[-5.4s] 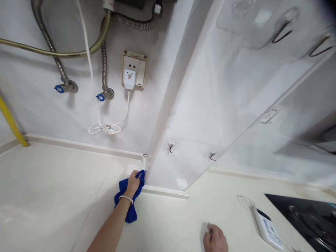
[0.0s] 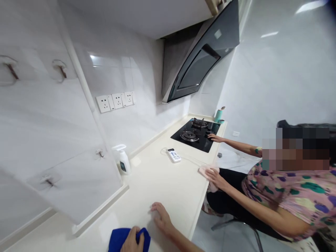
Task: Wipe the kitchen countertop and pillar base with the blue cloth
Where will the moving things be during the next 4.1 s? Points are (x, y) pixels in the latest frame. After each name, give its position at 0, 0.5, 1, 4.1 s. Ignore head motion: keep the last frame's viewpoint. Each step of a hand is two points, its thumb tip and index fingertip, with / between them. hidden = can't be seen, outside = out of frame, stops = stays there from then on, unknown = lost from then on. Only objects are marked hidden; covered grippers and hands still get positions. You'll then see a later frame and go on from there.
blue cleaning cloth: (126, 239) (131, 244) (151, 234) (149, 205)
left hand: (139, 233)/(141, 232) (146, 241)/(148, 243) (104, 228)/(104, 226) (80, 249)/(68, 249)
right hand: (157, 220)/(152, 213) outside/(144, 243) (154, 219)/(153, 223) (135, 193)/(132, 193)

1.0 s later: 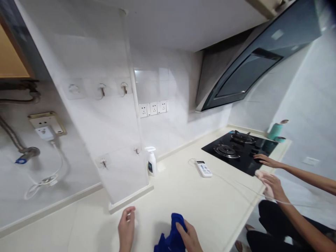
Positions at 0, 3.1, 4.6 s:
blue cleaning cloth: (173, 237) (172, 209) (145, 209)
left hand: (133, 211)/(133, 211) (114, 222)/(106, 218) (113, 226)/(107, 220)
right hand: (177, 223)/(175, 227) (160, 193)/(157, 192) (126, 217)/(124, 206)

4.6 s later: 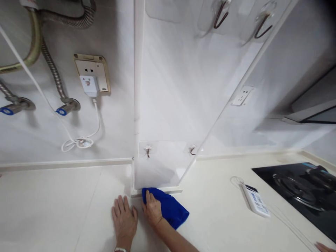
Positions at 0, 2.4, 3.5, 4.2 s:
blue cleaning cloth: (166, 206) (172, 204) (158, 212) (162, 214)
right hand: (144, 203)/(144, 190) (156, 201)/(152, 191) (133, 203)/(134, 195) (152, 202)/(146, 191)

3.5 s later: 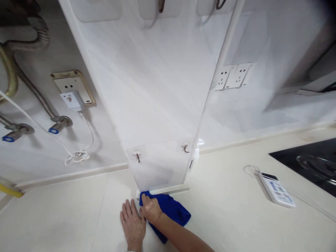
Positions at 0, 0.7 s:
right hand: (141, 206)/(141, 197) (159, 203)/(152, 192)

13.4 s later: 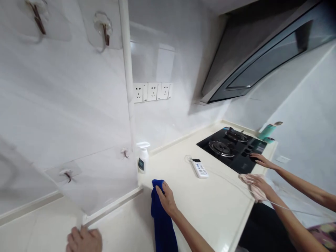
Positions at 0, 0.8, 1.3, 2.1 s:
blue cleaning cloth: (162, 217) (155, 216) (153, 214) (152, 218)
right hand: (157, 186)/(156, 189) (145, 189)/(139, 185) (142, 184)/(135, 179) (149, 202)/(142, 193)

